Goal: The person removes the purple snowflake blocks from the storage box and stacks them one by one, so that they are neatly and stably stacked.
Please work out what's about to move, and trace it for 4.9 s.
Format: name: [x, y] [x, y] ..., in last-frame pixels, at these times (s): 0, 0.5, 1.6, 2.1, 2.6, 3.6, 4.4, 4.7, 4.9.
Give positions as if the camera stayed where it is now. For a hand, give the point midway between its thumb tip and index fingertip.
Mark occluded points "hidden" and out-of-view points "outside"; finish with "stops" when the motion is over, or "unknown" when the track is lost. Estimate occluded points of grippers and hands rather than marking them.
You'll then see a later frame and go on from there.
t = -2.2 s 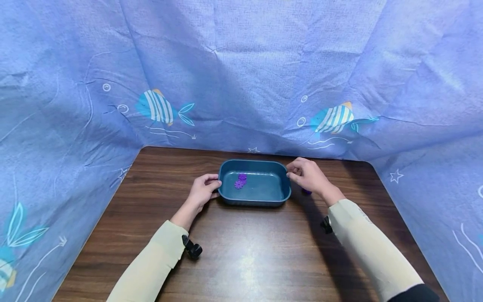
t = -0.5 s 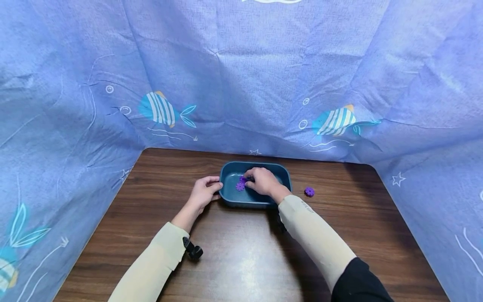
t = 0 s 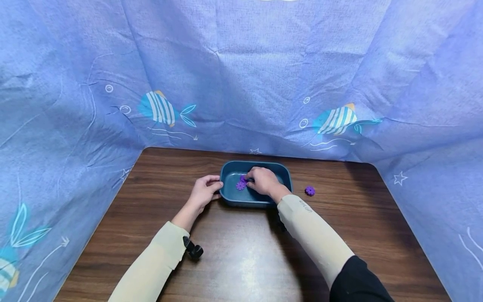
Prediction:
purple snowflake block: [244, 179] [244, 180] [246, 181] [246, 182] [256, 179] [282, 173] [303, 179] [308, 184] [309, 186]
right hand: [245, 182] [246, 184] [244, 183] [246, 183] [254, 180] [281, 174] [304, 181] [310, 185] [311, 187]

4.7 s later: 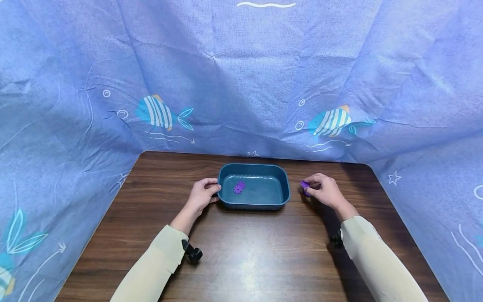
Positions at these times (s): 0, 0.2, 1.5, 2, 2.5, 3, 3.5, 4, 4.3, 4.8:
right hand: [306, 186] [308, 188] [310, 193] [309, 192] [303, 182] [282, 175] [258, 178] [243, 185] [239, 189] [238, 190]

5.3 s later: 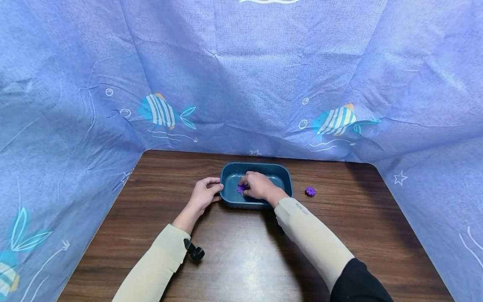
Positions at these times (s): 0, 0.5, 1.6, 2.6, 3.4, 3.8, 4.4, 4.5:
purple snowflake block: [241, 189] [242, 190] [261, 180] [287, 179] [304, 183] [310, 187] stops
right hand: [240, 191] [241, 190] [259, 181] [286, 181] [306, 185] [313, 188] stops

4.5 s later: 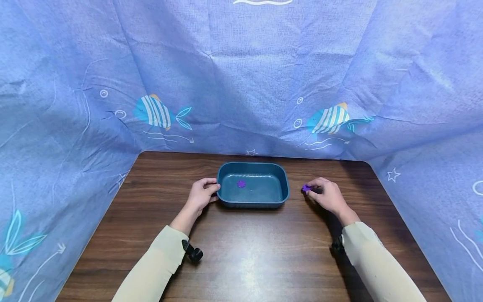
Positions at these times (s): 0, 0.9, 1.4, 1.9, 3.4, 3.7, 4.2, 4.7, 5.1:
right hand: [309, 190] [309, 191] [303, 183] [280, 176] [241, 185] stops

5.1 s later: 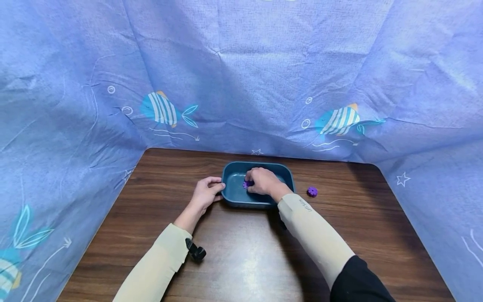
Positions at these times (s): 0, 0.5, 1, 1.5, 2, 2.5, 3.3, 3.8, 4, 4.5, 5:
purple snowflake block: [248, 185] [249, 183] [250, 183] [256, 178] [266, 173] [284, 172] [307, 182] [313, 187] [313, 189] [312, 191] hidden
right hand: [246, 186] [246, 187] [249, 184] [256, 180] [267, 174] [285, 173] [310, 184] [316, 190] stops

